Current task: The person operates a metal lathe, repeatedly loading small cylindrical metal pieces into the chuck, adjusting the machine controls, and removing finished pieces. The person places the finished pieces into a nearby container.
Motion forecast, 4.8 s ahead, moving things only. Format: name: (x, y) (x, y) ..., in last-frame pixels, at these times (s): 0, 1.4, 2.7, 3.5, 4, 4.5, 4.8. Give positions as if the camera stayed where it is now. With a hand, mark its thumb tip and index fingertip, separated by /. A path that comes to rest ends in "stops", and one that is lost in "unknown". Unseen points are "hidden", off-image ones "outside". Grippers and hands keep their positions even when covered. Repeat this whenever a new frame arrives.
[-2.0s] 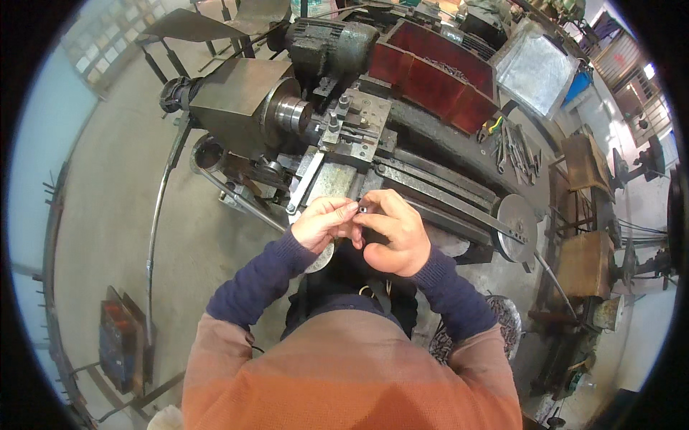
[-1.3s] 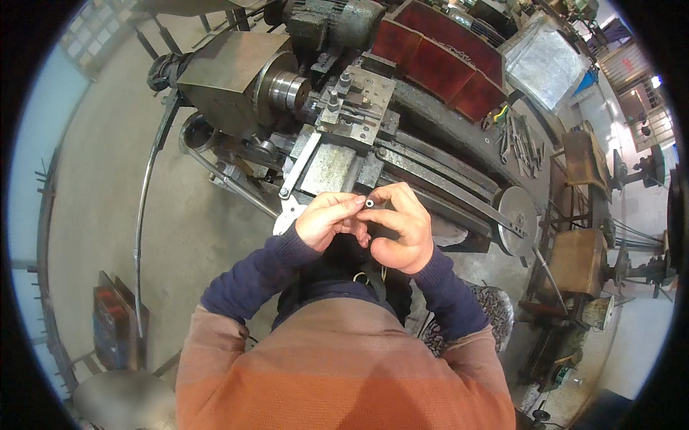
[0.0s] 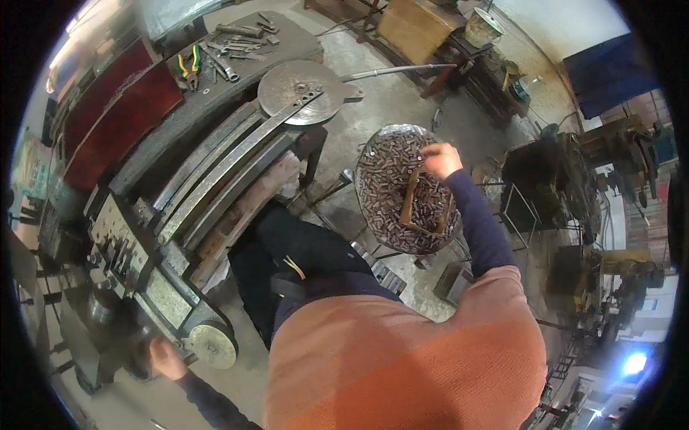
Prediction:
small cylindrical metal piece: hidden hidden (194, 306) (192, 311) (177, 333) (174, 328) (179, 322)
left hand: (164, 343)/(155, 336) (170, 341)/(163, 332) (183, 310)/(212, 303) (190, 312)/(202, 311) (163, 333)/(187, 329) (167, 333)/(189, 328) (172, 329)/(196, 325)
right hand: (425, 161)/(421, 152) (436, 196)/(436, 187) (238, 311)/(195, 317) (228, 324)/(196, 323) (210, 333)/(183, 333) (210, 344)/(185, 325) (213, 337)/(186, 328)

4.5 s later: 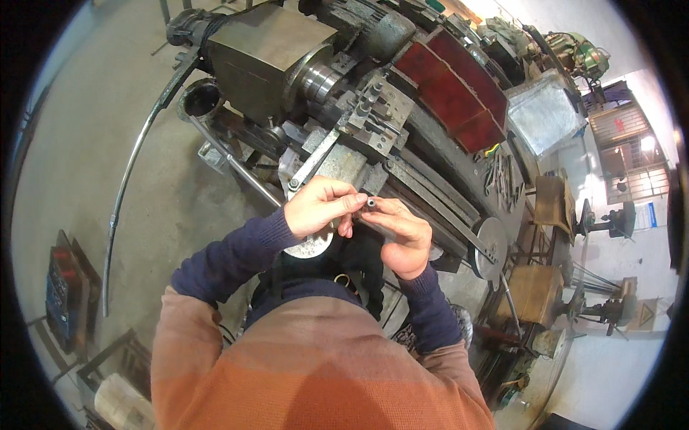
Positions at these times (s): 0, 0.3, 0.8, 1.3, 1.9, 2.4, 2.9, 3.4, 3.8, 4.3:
small cylindrical metal piece: (369, 204) (375, 209) (371, 211) (368, 205) (356, 200) (341, 105) (332, 102) (339, 104) hidden hidden
long steel chuck lever: (138, 148) (138, 148) (138, 148) (138, 148) (138, 148) (132, 142) (129, 160) (95, 131) (111, 125) (111, 125)
left hand: (363, 196)/(360, 217) (367, 201)/(362, 224) (362, 198)/(365, 225) (355, 198)/(366, 217) (353, 193)/(352, 204) (133, 151)/(134, 136) (128, 201)/(120, 187) (85, 155)/(87, 147) (196, 152)/(190, 146) (194, 150)/(191, 142)
right hand: (381, 253)/(367, 214) (376, 251)/(367, 216) (376, 248)/(367, 215) (366, 241)/(363, 217) (364, 236)/(356, 208) (350, 118)/(345, 105) (345, 112)/(337, 101) (348, 113)/(344, 103) (389, 142)/(382, 110) (502, 276)/(508, 265)

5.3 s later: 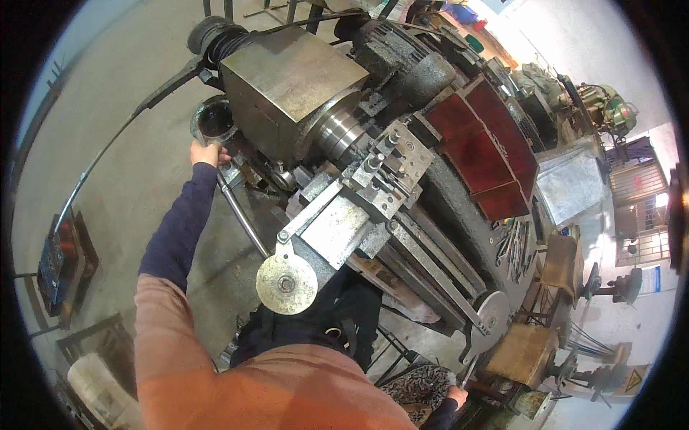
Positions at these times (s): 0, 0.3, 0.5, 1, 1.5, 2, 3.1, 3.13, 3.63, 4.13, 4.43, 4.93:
small cylindrical metal piece: hidden hidden hidden hidden hidden hidden (331, 221) (331, 231) (351, 271) stops
steel feed lever with large gray disc: (472, 365) (478, 362) (490, 352) (486, 355) (487, 363) hidden (487, 368) stops
left hand: (217, 145)/(210, 143) (212, 143)/(205, 141) (212, 143)/(207, 142) (202, 133)/(202, 138) (223, 166)/(218, 159) (211, 172)/(208, 164) (252, 205)/(250, 196) (285, 217)/(280, 210) (337, 261)/(342, 274) (344, 267)/(340, 285) (341, 264)/(339, 281) (346, 266)/(340, 281)
right hand: (454, 387)/(458, 391) (470, 377)/(473, 381) (486, 365)/(490, 368) (482, 370)/(488, 370) (473, 373)/(483, 368) (493, 266)/(500, 243) (347, 254)/(341, 230) (346, 266)/(339, 242) (357, 312)/(350, 290) (350, 326)/(347, 282) (357, 317)/(348, 282) (349, 322)/(347, 283)

